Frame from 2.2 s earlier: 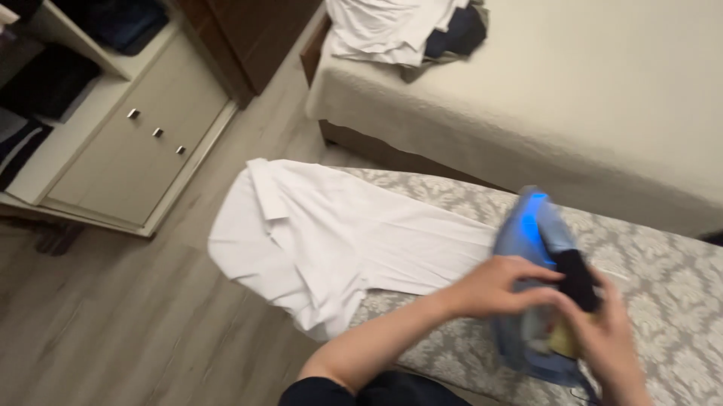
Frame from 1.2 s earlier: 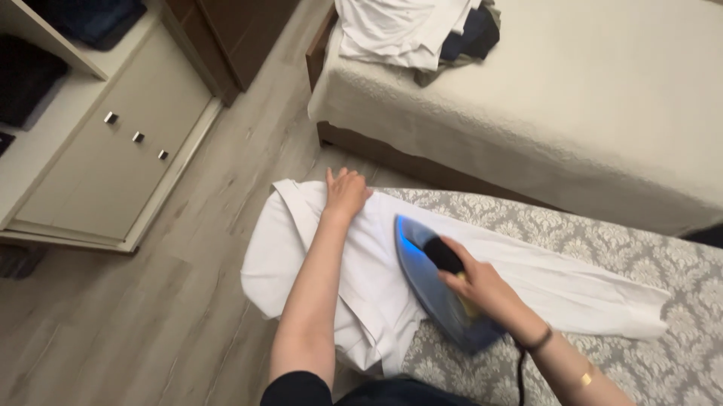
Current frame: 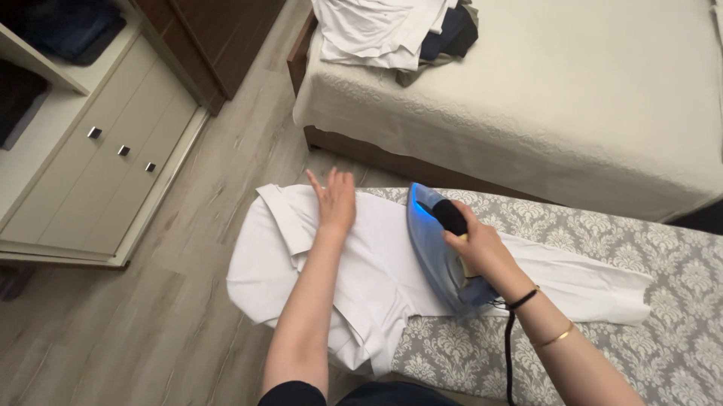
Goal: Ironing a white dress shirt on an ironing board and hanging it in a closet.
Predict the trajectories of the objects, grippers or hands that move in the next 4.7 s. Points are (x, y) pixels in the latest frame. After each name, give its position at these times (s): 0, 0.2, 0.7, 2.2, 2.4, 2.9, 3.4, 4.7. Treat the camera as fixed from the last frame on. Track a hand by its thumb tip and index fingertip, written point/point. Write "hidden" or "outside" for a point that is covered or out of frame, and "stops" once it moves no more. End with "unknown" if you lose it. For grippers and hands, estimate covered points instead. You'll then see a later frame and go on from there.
blue steam iron: (445, 248) (478, 278) (502, 267) (464, 306) (505, 308) (437, 256) (531, 316) (588, 338)
left hand: (354, 195)/(353, 187) (406, 232)/(402, 210) (428, 257)/(407, 227) (391, 317)/(388, 320) (389, 315)/(387, 318) (407, 318)/(398, 314) (446, 285)/(435, 257) (452, 279)/(433, 248)
right hand: (444, 238)/(453, 204) (477, 272)/(486, 234) (506, 262)/(514, 224) (484, 313)/(451, 270) (518, 317)/(489, 270) (445, 253)/(438, 212) (540, 316)/(536, 268) (599, 336)/(607, 295)

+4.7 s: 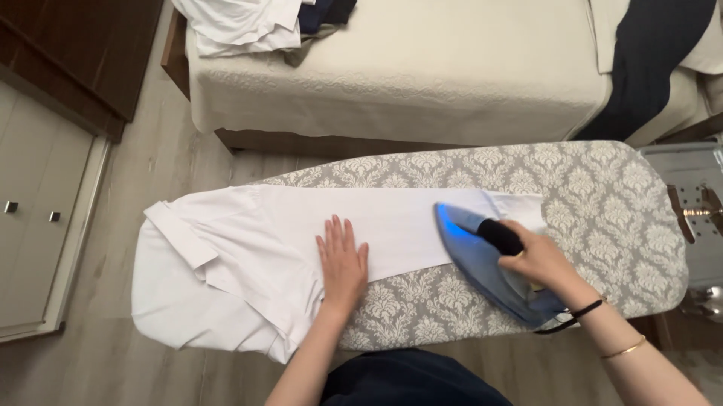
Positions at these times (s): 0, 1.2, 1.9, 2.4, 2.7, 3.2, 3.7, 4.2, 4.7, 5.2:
blue steam iron: (495, 262) (540, 222) (531, 216) (539, 237) (534, 247) (538, 255) (483, 230) (447, 221) (560, 219) (545, 213)
left hand: (367, 245)/(343, 220) (401, 276)/(384, 249) (401, 272)/(382, 247) (402, 272)/(382, 249) (398, 271)/(380, 248) (392, 271)/(375, 248) (381, 275)/(374, 247) (388, 272)/(381, 249) (428, 273)/(414, 248) (429, 272)/(412, 247)
right hand: (502, 256)/(504, 218) (561, 226)/(547, 199) (547, 217)/(535, 198) (564, 238)/(546, 223) (552, 252)/(538, 236) (556, 262)/(540, 247) (493, 227)/(484, 208) (457, 212)/(453, 195) (577, 215)/(566, 194) (564, 207)/(559, 192)

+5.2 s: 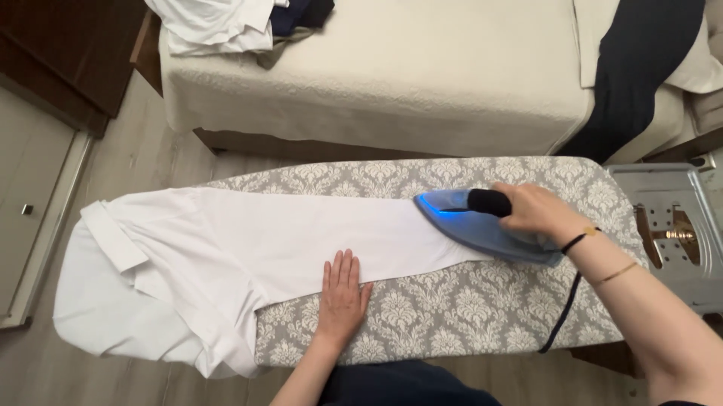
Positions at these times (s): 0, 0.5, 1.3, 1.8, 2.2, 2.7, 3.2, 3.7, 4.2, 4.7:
blue steam iron: (483, 223) (451, 250) (550, 203) (572, 208) (512, 213) hidden hidden hidden hidden hidden
white dress shirt: (209, 265) (209, 265) (209, 265) (209, 265) (209, 265) (227, 240) (225, 251) (103, 335) outside outside
left hand: (370, 282)/(353, 256) (367, 281)/(350, 253) (613, 293)/(578, 230) (572, 288)/(584, 242) (459, 229)/(481, 216) (111, 228)/(120, 215) (118, 206)/(124, 190) (18, 268)/(11, 250) unknown
right hand: (505, 217)/(501, 201) (474, 256)/(464, 238) (561, 221)/(573, 211) (548, 221)/(551, 223) unknown

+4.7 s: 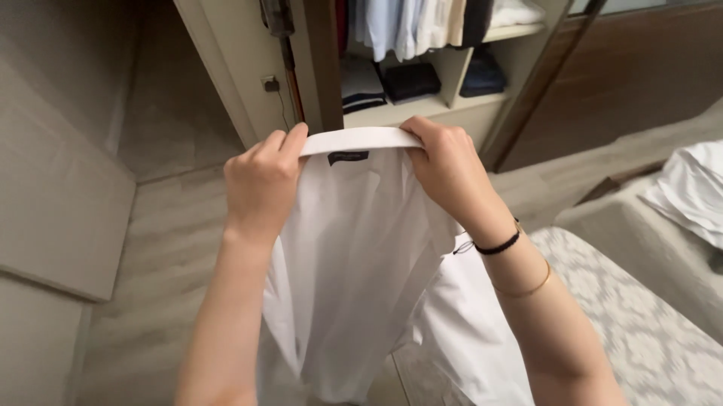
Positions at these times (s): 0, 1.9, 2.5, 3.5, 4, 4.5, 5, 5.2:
white dress shirt: (361, 259) (346, 27) (369, 89) (485, 221) (490, 353) (530, 376) (546, 399) (546, 402)
wooden hanger: hidden hidden (553, 124) (667, 344) (633, 293) (634, 289) (610, 268) (659, 309)
left hand: (297, 147)/(299, 135) outside (404, 23)/(404, 28) (678, 330)/(594, 258) (636, 299)/(567, 244) (628, 292)/(552, 253) (603, 264)/(553, 239) (644, 298)/(585, 265)

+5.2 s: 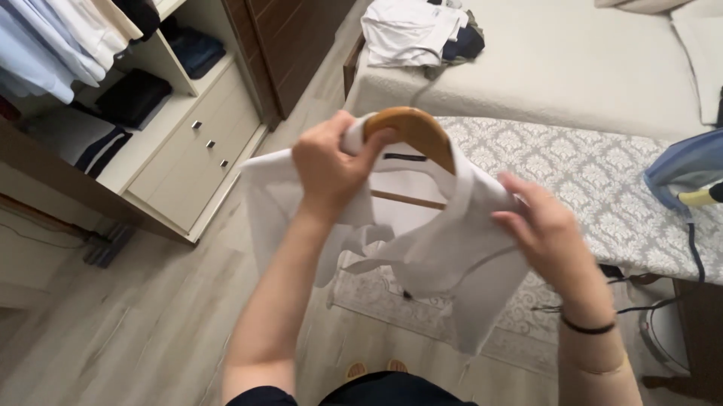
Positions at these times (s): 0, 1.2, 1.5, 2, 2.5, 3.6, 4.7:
white dress shirt: (407, 242) (482, 191) (471, 208) (463, 210) (463, 212) (460, 214) (469, 223)
wooden hanger: (409, 130) (575, 76) (522, 135) (520, 135) (520, 135) (520, 135) (521, 144)
left hand: (396, 130)/(357, 138) (502, 225)/(491, 225) (494, 219)/(486, 218) (472, 209)/(470, 210) (476, 218)/(471, 223) (481, 218)/(477, 219) (485, 162)/(480, 164)
right hand: (495, 212)/(501, 178) (592, 119)/(590, 133) (541, 156)/(542, 163) (494, 215)/(484, 206) (496, 214)/(494, 213) (489, 215)/(490, 211) (522, 159)/(541, 150)

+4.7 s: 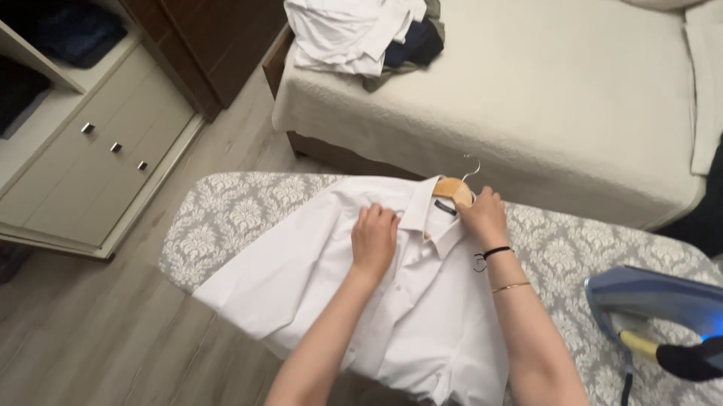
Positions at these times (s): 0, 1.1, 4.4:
white dress shirt: (378, 288) (148, 403) outside
wooden hanger: (454, 191) (4, 298) hidden
left hand: (398, 222)/(393, 223) outside unknown
right hand: (458, 203)/(482, 193) (314, 345)/(301, 286) outside

